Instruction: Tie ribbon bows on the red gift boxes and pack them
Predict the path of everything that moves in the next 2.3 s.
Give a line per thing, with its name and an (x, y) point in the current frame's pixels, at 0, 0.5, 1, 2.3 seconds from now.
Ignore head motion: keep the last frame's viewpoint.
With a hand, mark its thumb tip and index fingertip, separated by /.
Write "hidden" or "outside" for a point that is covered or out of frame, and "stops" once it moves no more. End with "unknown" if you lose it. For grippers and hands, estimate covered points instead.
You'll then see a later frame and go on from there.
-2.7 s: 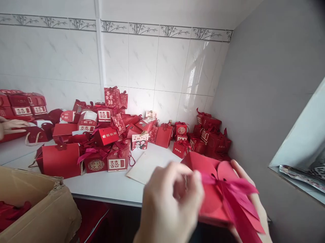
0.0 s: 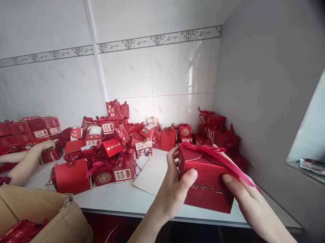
large red gift box with petal top and pink ribbon bow: (207, 178) (217, 183) (206, 179) (219, 194)
left hand: (194, 164)/(185, 148) (210, 176)/(200, 154) unknown
right hand: (219, 169)/(209, 149) (237, 188)/(227, 156) (227, 213)/(227, 165) (233, 220)/(242, 165)

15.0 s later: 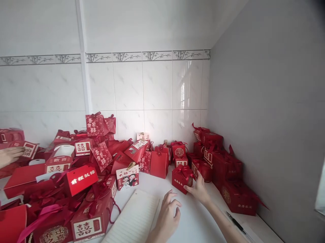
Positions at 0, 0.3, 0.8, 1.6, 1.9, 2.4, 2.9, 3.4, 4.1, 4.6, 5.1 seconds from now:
small red gift box with ribbon bow: (182, 179) (179, 182) (171, 194) (176, 199) (176, 197) stops
left hand: (174, 210)/(181, 209) (173, 204)/(174, 197) (169, 192)/(161, 179) (177, 194)/(168, 183) (177, 193)/(166, 184) (178, 194)/(166, 185) (176, 192)/(166, 184) stops
right hand: (186, 183)/(196, 170) (179, 182)/(188, 169) (174, 205)/(183, 183) (186, 187)/(185, 186) (188, 224)/(193, 234) (168, 217)/(168, 232) (165, 226)/(167, 242) (181, 201)/(173, 222) (181, 236)/outside (176, 210)/(171, 224) (172, 214)/(171, 233)

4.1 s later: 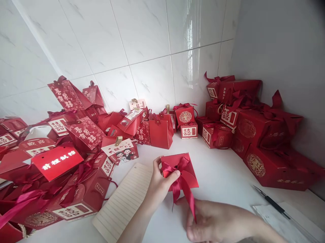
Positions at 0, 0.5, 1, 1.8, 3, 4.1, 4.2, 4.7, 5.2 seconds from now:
small red gift box with ribbon bow: (179, 173) (179, 172) (179, 172) (178, 172) (179, 174) (175, 174) (177, 173) (179, 176) (180, 180)
left hand: (177, 169)/(167, 159) (177, 168)/(166, 159) (177, 168)/(166, 158) (178, 168)/(168, 157) (168, 164)/(167, 168) (172, 165)/(163, 152) (173, 168)/(164, 150) (175, 177)/(166, 156) (179, 175)/(168, 159)
right hand: (181, 236)/(187, 235) (175, 197)/(172, 205) (170, 199)/(172, 213) (183, 214)/(194, 225) (185, 161)/(188, 167) (187, 160)/(189, 168) (188, 159)/(190, 169) (181, 220)/(188, 230) (170, 224)/(174, 236)

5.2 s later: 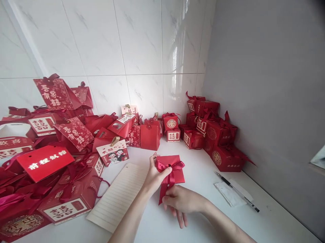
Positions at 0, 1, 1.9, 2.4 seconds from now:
left hand: (170, 165)/(160, 156) (170, 166)/(160, 156) (171, 165)/(158, 157) (162, 161)/(160, 158)
right hand: (163, 203)/(167, 210) (176, 192)/(185, 200) (177, 162)/(181, 166) (177, 159)/(181, 164)

